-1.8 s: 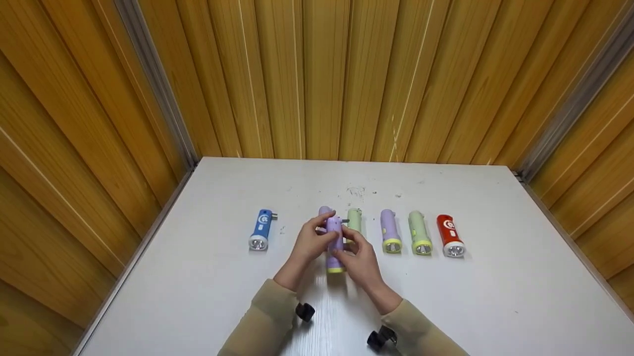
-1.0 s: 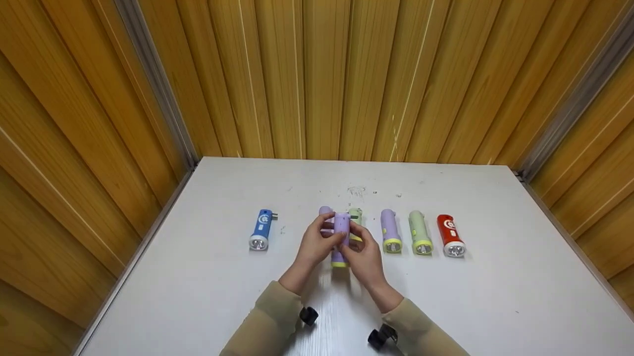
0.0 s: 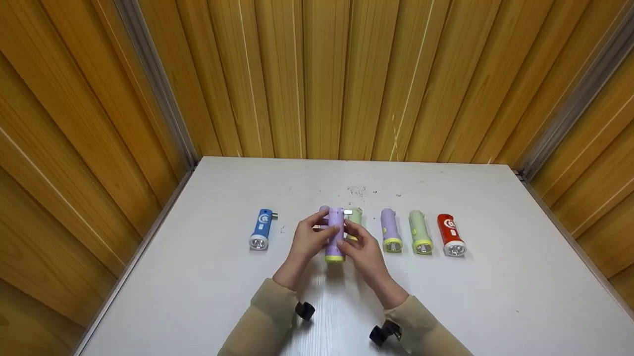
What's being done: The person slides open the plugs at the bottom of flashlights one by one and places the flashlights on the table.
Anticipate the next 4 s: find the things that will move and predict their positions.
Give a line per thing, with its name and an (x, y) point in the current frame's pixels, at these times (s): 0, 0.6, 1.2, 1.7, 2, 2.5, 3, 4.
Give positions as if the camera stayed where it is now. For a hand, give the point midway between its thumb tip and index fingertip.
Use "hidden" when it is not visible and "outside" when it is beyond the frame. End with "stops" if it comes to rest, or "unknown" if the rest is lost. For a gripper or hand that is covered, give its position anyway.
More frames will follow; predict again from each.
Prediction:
purple flashlight with yellow rim: (335, 235) (329, 233) (330, 232) (327, 232) (322, 228) (309, 223) (297, 220) (287, 226)
left hand: (339, 221) (335, 218) (334, 218) (332, 217) (327, 215) (314, 210) (303, 207) (290, 217)
right hand: (347, 235) (342, 238) (341, 239) (339, 237) (333, 233) (320, 227) (308, 224) (296, 229)

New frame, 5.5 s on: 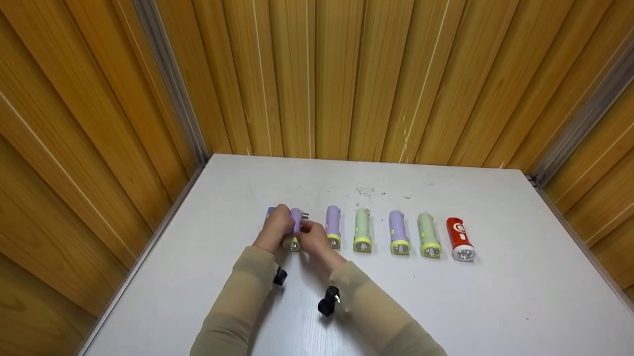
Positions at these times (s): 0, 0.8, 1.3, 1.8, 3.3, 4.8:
left hand: (294, 225) (299, 213) (318, 207) (330, 215) (333, 222) (343, 220)
right hand: (303, 231) (313, 219) (333, 214) (341, 217) (342, 223) (353, 222)

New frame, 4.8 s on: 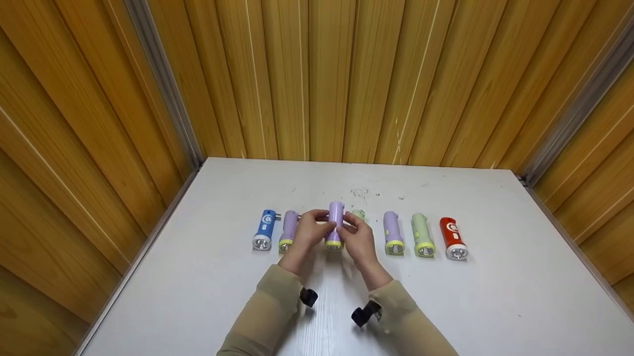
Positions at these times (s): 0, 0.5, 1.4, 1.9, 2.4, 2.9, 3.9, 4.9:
purple flashlight with yellow rim: (335, 225) (343, 230) (351, 241) (351, 243) (351, 243) (349, 245) stops
left hand: (338, 221) (346, 227) (354, 238) stops
right hand: (348, 224) (354, 229) (361, 238) (360, 239) (360, 239) (357, 242) stops

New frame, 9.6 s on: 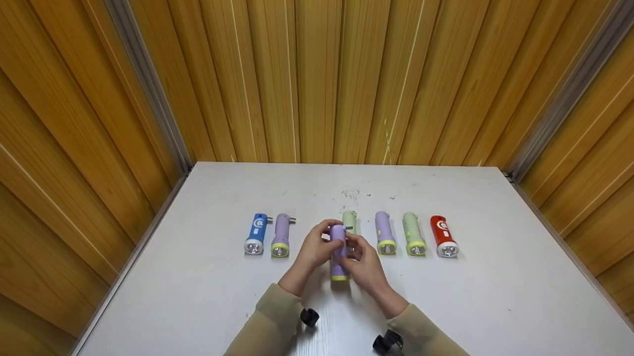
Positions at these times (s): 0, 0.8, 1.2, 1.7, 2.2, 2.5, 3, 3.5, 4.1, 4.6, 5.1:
purple flashlight with yellow rim: (339, 252) (339, 252) (340, 248) (343, 246) (342, 245) (340, 243) (335, 238) (333, 239) (318, 234) (313, 232) (309, 231)
left hand: (347, 237) (347, 236) (347, 232) (349, 234) (348, 233) (346, 232) (339, 226) (337, 228) (322, 223) (314, 225) (311, 229)
right hand: (346, 250) (347, 248) (350, 246) (354, 242) (352, 241) (352, 241) (346, 244) (344, 245) (330, 238) (323, 236) (318, 234)

